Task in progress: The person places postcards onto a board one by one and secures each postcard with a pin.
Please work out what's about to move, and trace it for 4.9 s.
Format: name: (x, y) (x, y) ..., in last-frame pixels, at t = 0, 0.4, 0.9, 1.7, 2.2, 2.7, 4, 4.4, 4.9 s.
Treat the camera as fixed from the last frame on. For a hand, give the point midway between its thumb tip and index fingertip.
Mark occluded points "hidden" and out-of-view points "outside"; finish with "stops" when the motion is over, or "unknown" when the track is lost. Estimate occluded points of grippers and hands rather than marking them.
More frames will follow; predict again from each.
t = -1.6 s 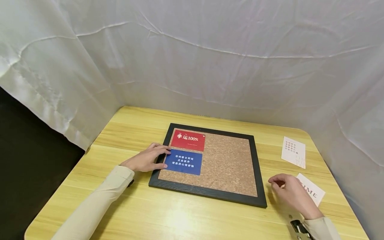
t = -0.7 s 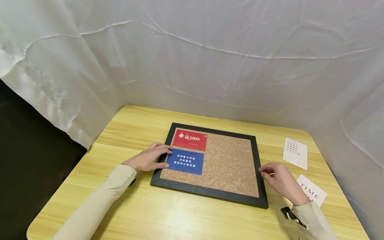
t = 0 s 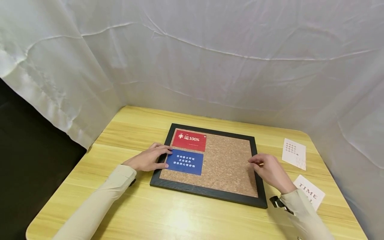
small metal pushpin: (249, 163) (243, 157) (237, 154) (222, 150) (211, 151) (203, 153) hidden hidden hidden
right hand: (251, 163) (245, 158) (239, 154) (224, 150) (213, 150) (205, 153) (205, 157) (204, 156) (201, 156)

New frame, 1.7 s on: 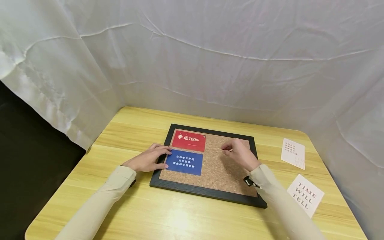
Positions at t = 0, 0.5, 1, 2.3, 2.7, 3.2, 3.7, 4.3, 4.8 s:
small metal pushpin: (221, 150) (211, 151) (203, 153) hidden hidden hidden hidden (200, 154) (200, 155)
right hand: (223, 150) (213, 151) (204, 153) (205, 157) (203, 156) (200, 156) (200, 158) (202, 155) (202, 155)

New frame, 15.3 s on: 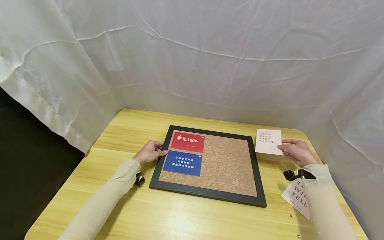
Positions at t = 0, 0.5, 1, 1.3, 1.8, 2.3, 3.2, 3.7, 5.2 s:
white postcard with red Chinese text: (269, 142) (259, 142) (248, 142) (244, 142) (239, 143) (232, 145) (223, 153) (221, 154) (216, 156)
right hand: (280, 143) (269, 142) (259, 142) (254, 143) (249, 143) (242, 146) (233, 154) (231, 153) (224, 156)

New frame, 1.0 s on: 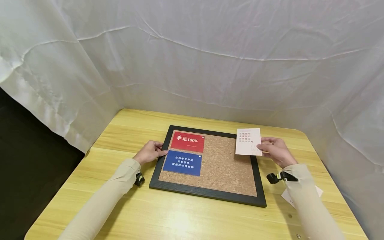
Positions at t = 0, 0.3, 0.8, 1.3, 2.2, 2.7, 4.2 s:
white postcard with red Chinese text: (248, 142) (244, 142) (239, 143) (232, 145) (223, 154) (221, 155) (216, 156)
right hand: (259, 142) (254, 143) (249, 143) (242, 146) (233, 154) (231, 153) (224, 155)

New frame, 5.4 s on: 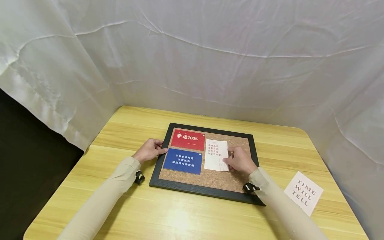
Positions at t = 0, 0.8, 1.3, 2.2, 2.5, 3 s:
left hand: (168, 146) (168, 146) (167, 146) (168, 146) (167, 144) (177, 136)

